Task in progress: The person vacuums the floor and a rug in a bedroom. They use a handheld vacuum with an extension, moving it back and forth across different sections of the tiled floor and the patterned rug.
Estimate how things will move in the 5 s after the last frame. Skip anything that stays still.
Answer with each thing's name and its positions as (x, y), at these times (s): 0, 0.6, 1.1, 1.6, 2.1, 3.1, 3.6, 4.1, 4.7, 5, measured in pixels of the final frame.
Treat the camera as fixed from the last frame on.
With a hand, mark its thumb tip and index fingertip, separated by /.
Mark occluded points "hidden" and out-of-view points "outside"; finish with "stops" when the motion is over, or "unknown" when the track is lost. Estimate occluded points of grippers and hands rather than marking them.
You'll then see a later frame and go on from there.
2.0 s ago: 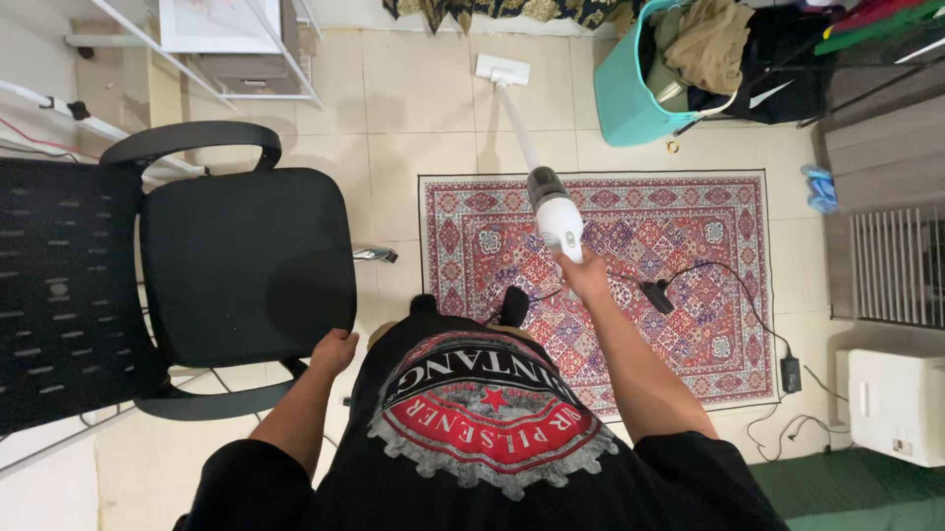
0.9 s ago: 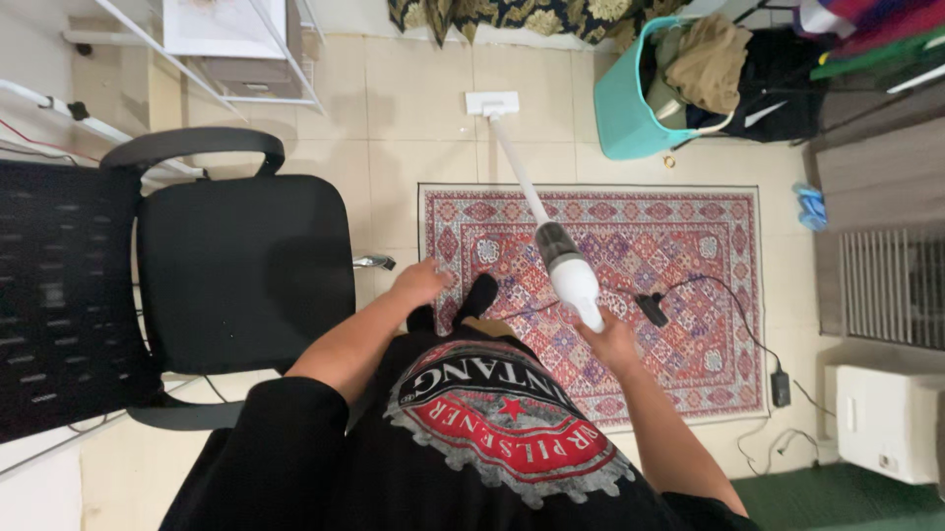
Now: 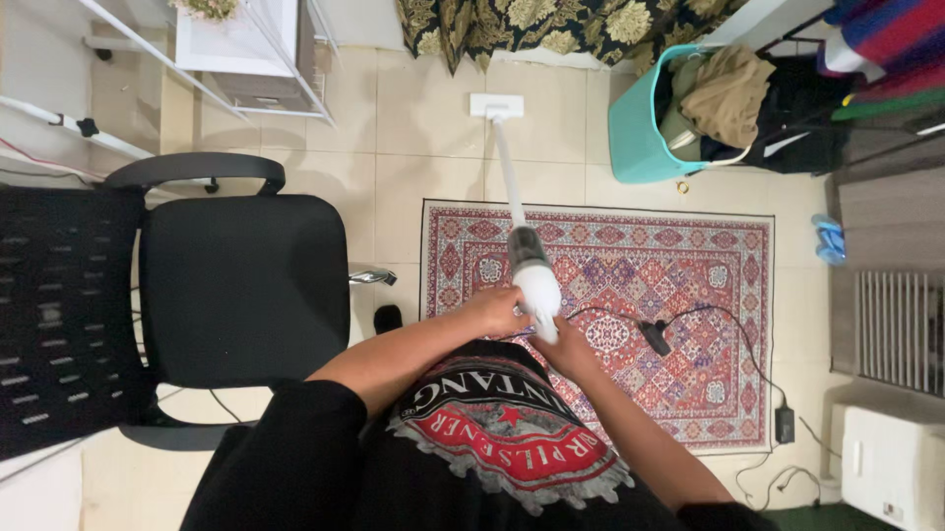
white stick vacuum cleaner: (526, 246) (544, 274) (483, 223) (481, 223) (490, 279) (450, 204) (480, 262) (428, 205) (421, 217) (465, 260)
left hand: (532, 321)/(518, 304) (508, 344)/(513, 315) (505, 323)/(501, 294) (493, 324)/(496, 292) (491, 363)/(504, 347) (473, 296)/(460, 281) (483, 339)/(479, 322) (469, 327)/(468, 303) (397, 306)/(388, 296) (303, 386)/(290, 379)
right hand: (527, 338)/(544, 316) (581, 368)/(592, 344) (492, 305)/(505, 291) (486, 307)/(494, 298) (502, 372)/(516, 362) (461, 282)/(472, 273) (518, 352)/(529, 324) (459, 283)/(472, 257) (449, 301)/(466, 286) (502, 347)/(515, 324)

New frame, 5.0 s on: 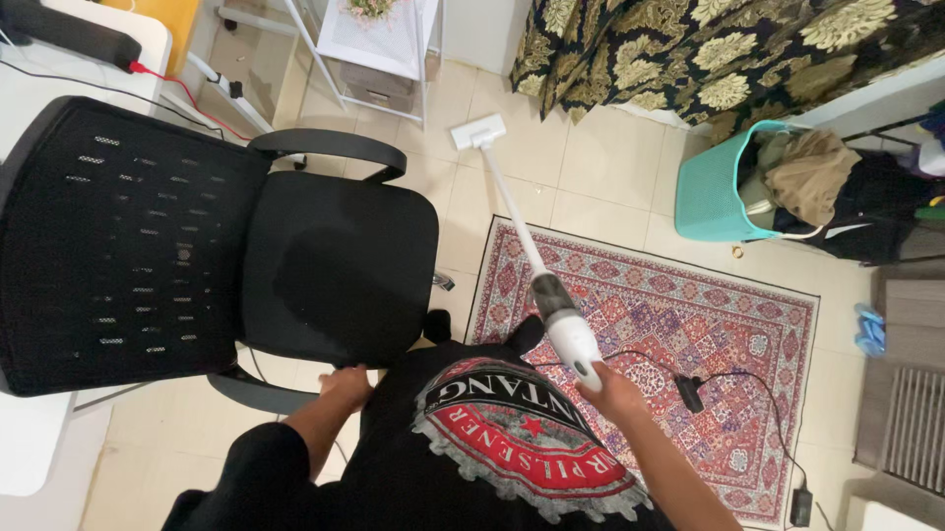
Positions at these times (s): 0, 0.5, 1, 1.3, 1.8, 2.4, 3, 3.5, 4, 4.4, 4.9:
white stick vacuum cleaner: (551, 294) (499, 242) (502, 223) (520, 268) (554, 378) (565, 472) (574, 486) (612, 507) (593, 524) (599, 471) (585, 529)
left hand: (374, 386)/(360, 376) (452, 309)/(444, 311) (518, 271)/(526, 296) (543, 319)/(550, 355) (576, 442)/(556, 488) outside outside outside outside (593, 501)/(576, 510) outside
right hand: (577, 386)/(590, 365) (510, 315)/(512, 323) (510, 294)/(523, 295) (533, 349)/(552, 346) (564, 475)/(585, 472) outside outside outside outside outside outside

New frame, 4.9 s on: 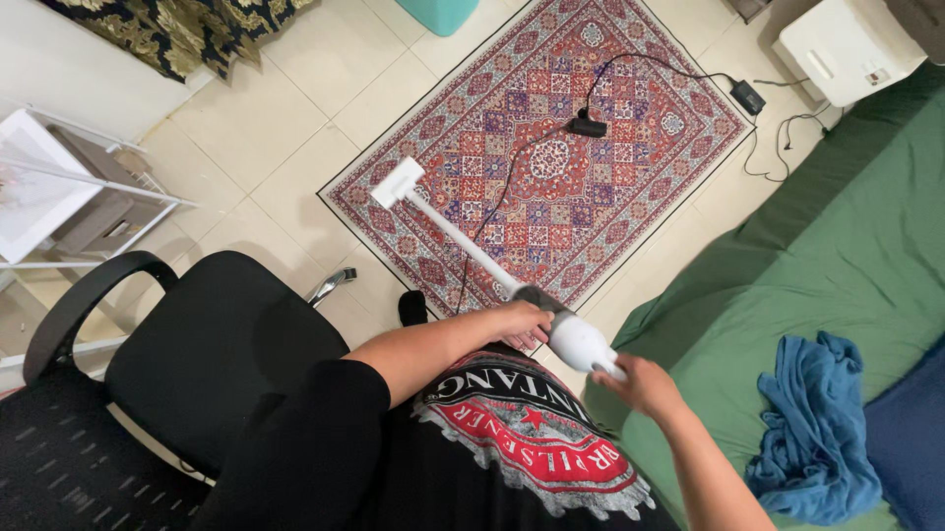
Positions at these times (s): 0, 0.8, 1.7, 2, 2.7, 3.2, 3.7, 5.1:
white stick vacuum cleaner: (534, 302) (482, 266) (536, 256) (538, 224) (582, 281) (549, 210) (614, 266) (588, 209)
left hand: (551, 316)/(547, 329) (509, 294)/(507, 294) (568, 299)/(567, 311) (580, 297)/(576, 299) (583, 293)/(579, 295) (582, 287)/(578, 292) (593, 289)/(589, 290) (625, 271)/(612, 270)
right hand: (593, 378)/(611, 368) (521, 333)/(543, 340) (587, 311)/(601, 327) (587, 275)/(606, 267) (637, 342)/(646, 350) (593, 261)/(610, 258) (676, 328)/(689, 330) (642, 273)/(650, 254)

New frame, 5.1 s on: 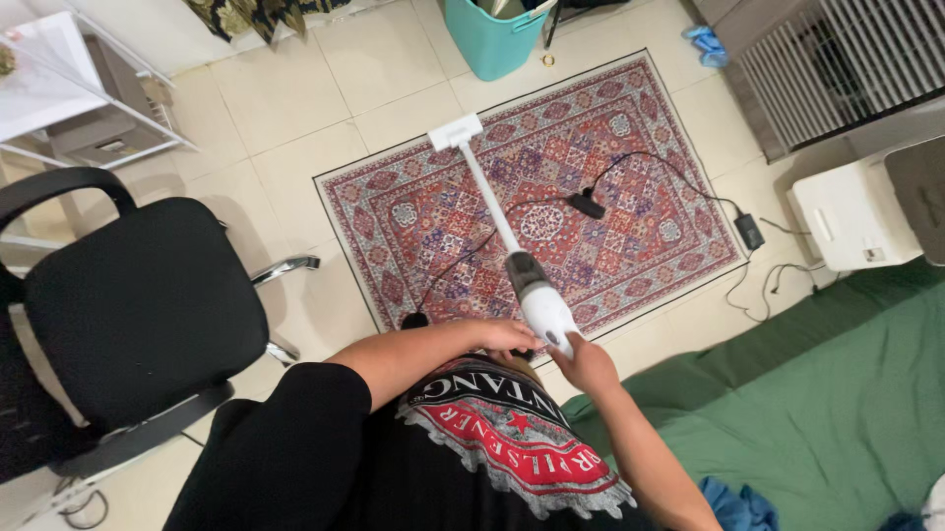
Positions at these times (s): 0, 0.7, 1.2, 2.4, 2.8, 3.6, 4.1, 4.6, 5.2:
white stick vacuum cleaner: (526, 273) (555, 251) (570, 256) (535, 180) (512, 125) (478, 27) (526, 112) (569, 184) (597, 253)
left hand: (539, 344)/(533, 340) (574, 321)/(569, 319) (585, 322)/(579, 321) (578, 266)/(573, 265) (539, 226)/(535, 226) (528, 205)/(525, 207) (537, 213)/(534, 216) (539, 234)/(536, 236) (542, 244)/(539, 246)
right hand: (551, 351)/(567, 337) (588, 312)/(602, 318) (605, 314)/(616, 323) (572, 237)/(582, 242) (544, 172)/(558, 173) (511, 63)/(517, 76) (565, 161)/(577, 161) (616, 244)/(625, 248) (648, 322)/(655, 333)

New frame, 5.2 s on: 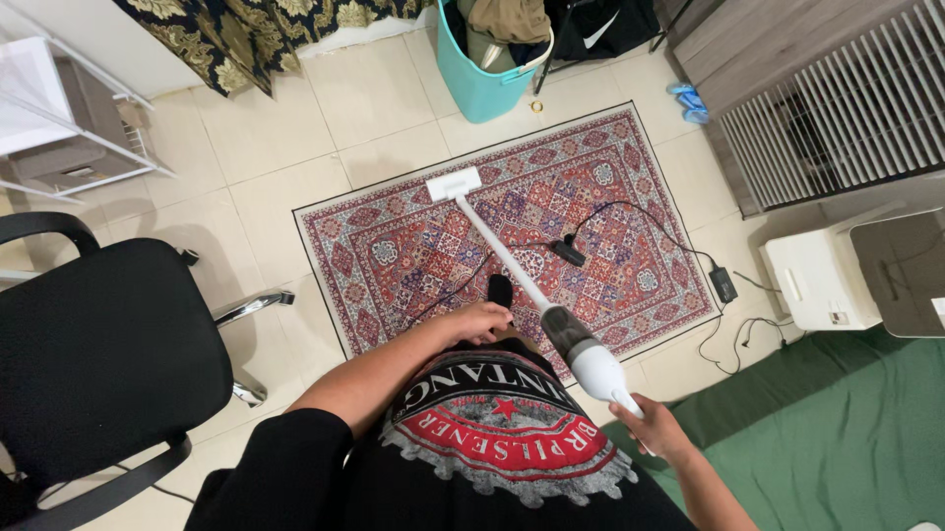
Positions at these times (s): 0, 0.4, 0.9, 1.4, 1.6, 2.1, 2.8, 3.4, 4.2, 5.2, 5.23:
white stick vacuum cleaner: (564, 327) (535, 304) (566, 329) (579, 397) (562, 359) (538, 296) (533, 402) (534, 291) (539, 373) (503, 260) (502, 258)
left hand: (510, 316)/(509, 314) (516, 332)/(515, 330) (531, 344)/(530, 342) (566, 386)/(562, 383) (556, 382)/(550, 378) (495, 375)/(494, 371) (495, 402)/(494, 400) (503, 397)/(504, 395) (520, 418)/(520, 413) (504, 323)/(492, 323) (500, 323)/(491, 323)
right hand: (611, 405)/(618, 413) (570, 373)/(576, 378) (607, 408)/(621, 401) (615, 497)/(614, 477) (587, 433)/(593, 428) (554, 361)/(575, 354) (533, 498)/(554, 494) (539, 352)/(552, 361) (539, 458)/(561, 453) (504, 325)/(496, 321) (502, 328)/(493, 323)

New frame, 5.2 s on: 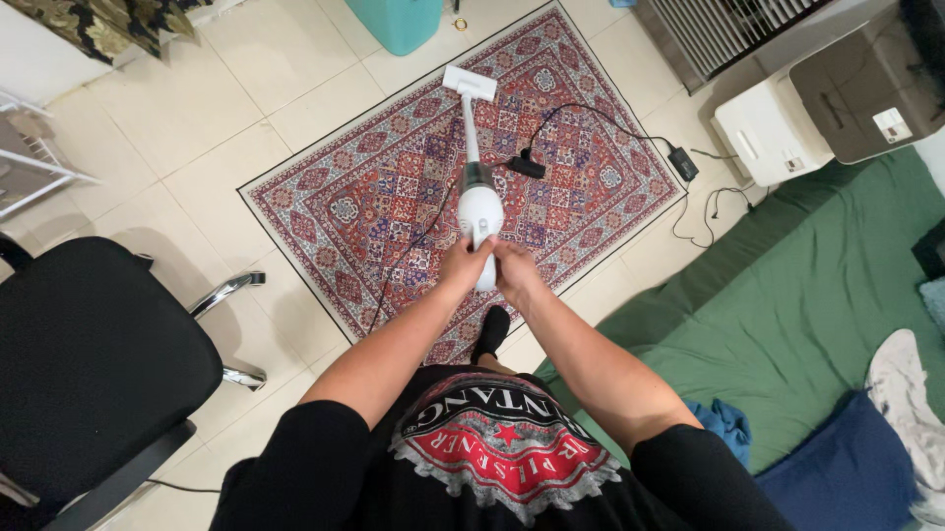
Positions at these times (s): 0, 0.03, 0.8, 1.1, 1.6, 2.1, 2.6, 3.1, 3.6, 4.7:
white stick vacuum cleaner: (475, 178) (475, 177) (391, 242) (394, 212) (459, 121) (528, 59) (553, 21) (436, 80) (323, 123) (529, 68)
left hand: (494, 239)/(482, 245) (490, 241)/(481, 246) (364, 312)/(352, 317) (363, 272)/(349, 281) (432, 170)/(415, 173) (506, 106)/(481, 107) (526, 69)/(503, 59) (399, 129)/(383, 119) (257, 179)/(244, 163) (492, 117)/(478, 105)
right hand: (494, 244)/(485, 243) (493, 247)/(483, 246) (592, 342)/(593, 356) (599, 353)/(598, 362) (621, 311)/(618, 325) (658, 251)/(655, 259) (642, 294)/(638, 303) (552, 278)/(550, 287) (535, 262)/(536, 272) (566, 311)/(562, 320)

